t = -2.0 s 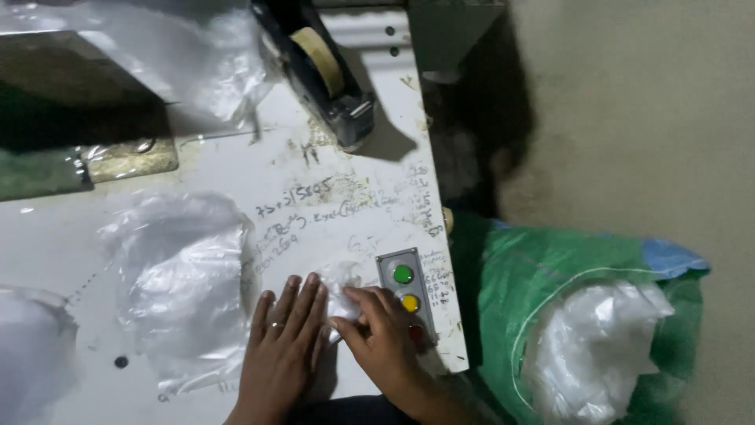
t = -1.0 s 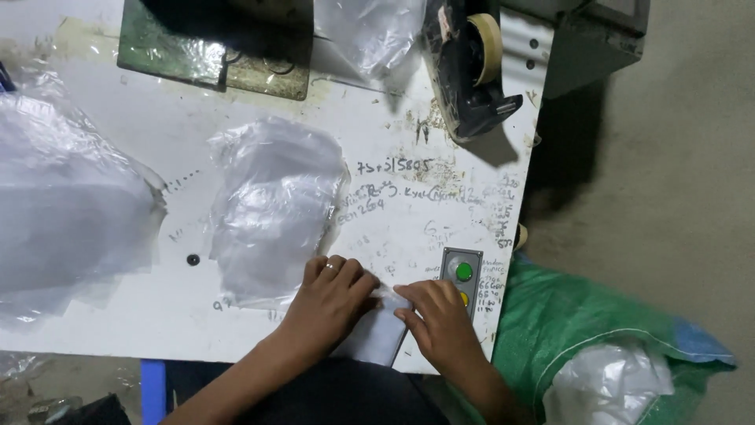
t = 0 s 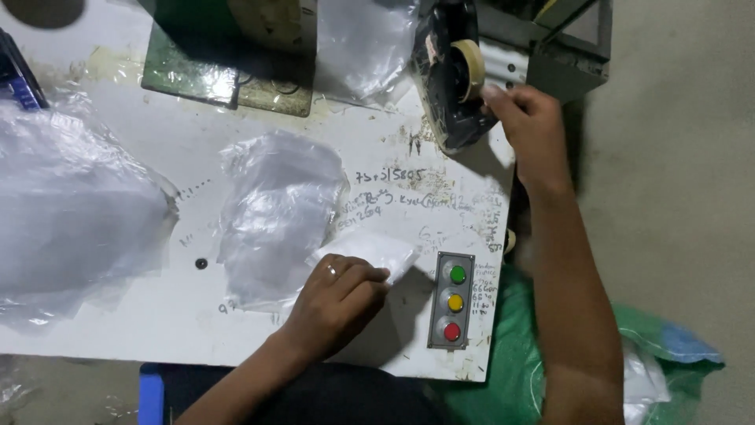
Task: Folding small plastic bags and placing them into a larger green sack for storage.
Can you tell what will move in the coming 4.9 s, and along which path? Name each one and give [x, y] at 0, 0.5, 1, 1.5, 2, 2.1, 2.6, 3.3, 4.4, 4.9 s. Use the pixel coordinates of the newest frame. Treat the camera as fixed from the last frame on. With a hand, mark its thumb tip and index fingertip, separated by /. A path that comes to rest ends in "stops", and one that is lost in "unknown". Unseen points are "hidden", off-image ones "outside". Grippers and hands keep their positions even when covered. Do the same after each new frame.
folded plastic bag bundle: [368, 256] [372, 255] [484, 316] hidden hidden hidden hidden hidden hidden hidden
bundle of small clear plastic bags: [281, 218] [281, 218] [281, 218] [290, 227] [302, 367] [303, 357] [291, 312] [328, 292] [282, 290] [301, 263]
left hand: [384, 286]/[376, 290] [401, 293]/[394, 296] [356, 277]/[354, 272] [289, 219]/[263, 221] [271, 383]/[252, 403] [276, 355]/[242, 388] [243, 323]/[256, 323] [135, 251]/[121, 249] [278, 275]/[264, 286] [315, 290]/[314, 274]
right hand: [488, 95]/[499, 125] [429, 268]/[429, 285] [505, 332]/[505, 332] [498, 329]/[522, 315] [361, 348]/[354, 307] [325, 394]/[329, 320] [284, 326]/[300, 296] [314, 295]/[326, 267] [293, 291]/[300, 255] [337, 279]/[338, 269]

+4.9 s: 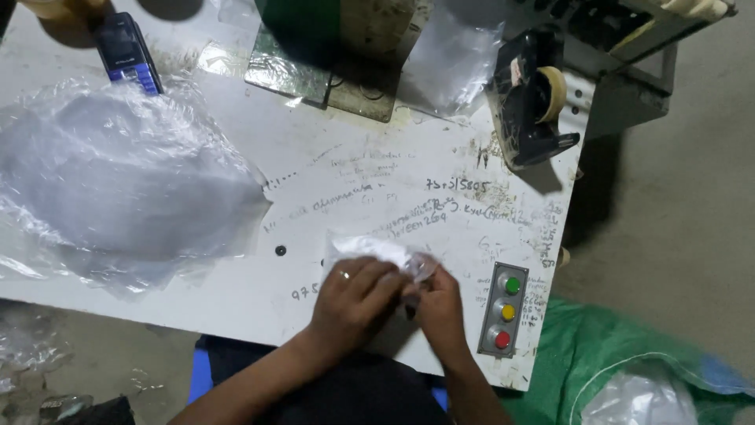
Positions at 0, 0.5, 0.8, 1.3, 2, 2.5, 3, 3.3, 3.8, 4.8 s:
bundle of small clear plastic bags: [380, 260] [386, 255] [379, 264] [366, 311] [374, 304] [375, 245] [384, 249] [424, 287] [640, 386] hidden
left hand: [402, 285]/[402, 270] [379, 268]/[372, 250] [372, 255]/[373, 240] [362, 289]/[355, 283] [362, 294]/[359, 291] [383, 279]/[375, 283] [412, 279]/[403, 282] [419, 277]/[406, 276] [401, 264]/[396, 258] [358, 208]/[354, 208]
right hand: [409, 277]/[409, 268] [389, 265]/[401, 261] [367, 312]/[377, 274] [377, 296]/[377, 287] [439, 250]/[443, 241] [572, 147]/[584, 168] [429, 260]/[428, 279] [426, 286]/[432, 268] [631, 377]/[635, 378] [377, 237]/[375, 226]

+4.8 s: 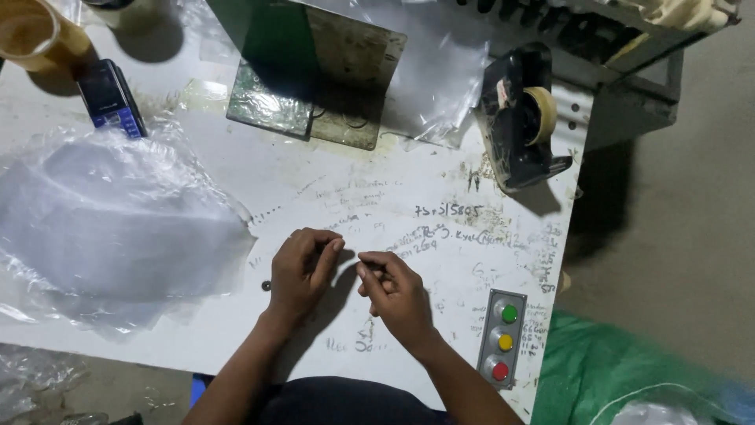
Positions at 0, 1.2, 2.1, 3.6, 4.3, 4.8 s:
left hand: [341, 242]/[338, 241] [338, 244]/[336, 243] [331, 240]/[333, 241] [328, 241]/[333, 240] [328, 241]/[333, 237] [323, 238]/[331, 233]

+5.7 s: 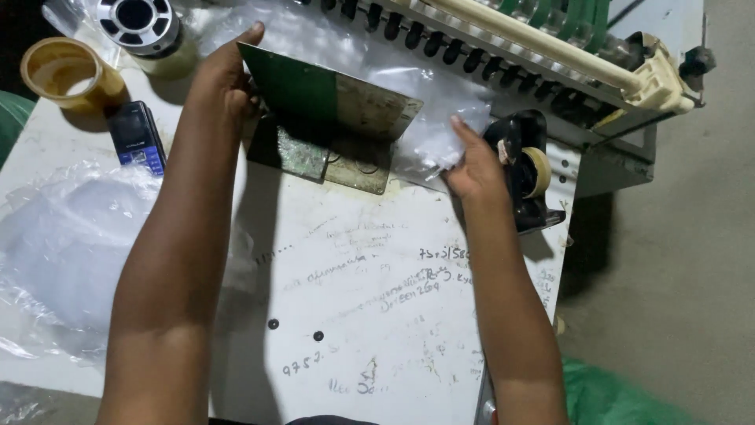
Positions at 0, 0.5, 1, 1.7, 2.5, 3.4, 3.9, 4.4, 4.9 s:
stack of small clear plastic bags: [254, 29] [180, 94] [355, 295] stops
stack of small clear plastic bags: [439, 128] [472, 246] [468, 286] [468, 283] stops
single clear plastic bag: hidden hidden hidden hidden hidden hidden hidden [334, 288] [299, 336]
left hand: [246, 4]/[241, 36] [230, 126]/[230, 118] [344, 292]/[284, 260] [314, 289]/[315, 289] [321, 279]/[316, 278] [318, 270]/[312, 275] [324, 281]/[312, 272] [316, 277]/[311, 279] [240, 354]/[234, 354]
right hand: [454, 119]/[455, 118] [479, 276]/[513, 270] [486, 314]/[493, 308] [514, 318]/[510, 322] [367, 319]/[370, 319] [346, 316]/[349, 317] [343, 316]/[344, 319] [342, 319]/[343, 321] [366, 339]/[372, 291]

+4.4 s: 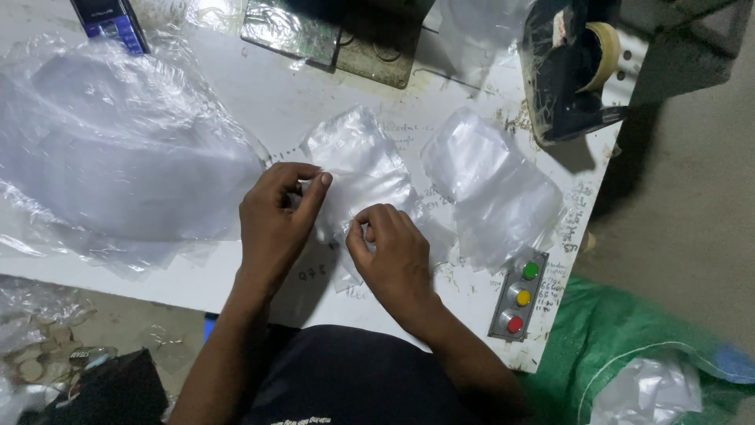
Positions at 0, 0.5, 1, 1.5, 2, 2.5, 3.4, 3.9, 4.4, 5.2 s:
stack of small clear plastic bags: [366, 187] [366, 187] [366, 187] [366, 187] [366, 187] [366, 187] [366, 187] [366, 187] [366, 187] [364, 219]
single clear plastic bag: [348, 189] [310, 227] [360, 229] [391, 245] [389, 249] [384, 247] [387, 228] [293, 267] [303, 244] [326, 225]
left hand: [327, 175]/[322, 179] [242, 243]/[235, 244] [291, 201]/[288, 208] [336, 213]/[331, 195] [336, 225]/[321, 197] [335, 227]/[312, 192] [334, 197]/[310, 152] [222, 314]/[146, 225] [211, 264]/[151, 210] [326, 267]/[278, 231]
right hand: [357, 224]/[359, 225] [386, 239]/[391, 191] [403, 268]/[420, 240] [450, 284]/[465, 261] [442, 286]/[461, 261] [447, 283]/[456, 262] [447, 230]/[462, 212] [410, 263]/[391, 222] [387, 291]/[391, 270] [385, 216]/[414, 186]

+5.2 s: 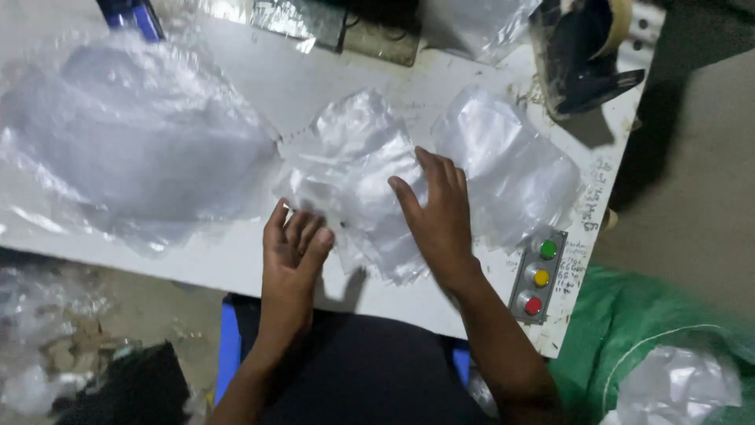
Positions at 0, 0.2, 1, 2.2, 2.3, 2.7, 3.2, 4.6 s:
stack of small clear plastic bags: [368, 183] [363, 194] [414, 235] [410, 249] [416, 266] [426, 263] [400, 258] [401, 198]
clear plastic wrapping sheet: hidden hidden hidden hidden hidden [234, 181] [259, 189] [396, 196]
left hand: [330, 228]/[284, 199] [332, 228]/[293, 207] [379, 254]/[378, 228] [307, 349]/[390, 317] [276, 384]/[380, 357] [216, 172]/[221, 183] [286, 203]/[276, 207] [402, 224]/[400, 207]
right hand: [389, 179]/[418, 151] [399, 190]/[416, 161] [436, 270]/[453, 202] [403, 256]/[394, 241] [414, 258]/[396, 256] [419, 254]/[418, 237] [396, 262]/[398, 236] [440, 216]/[441, 198]

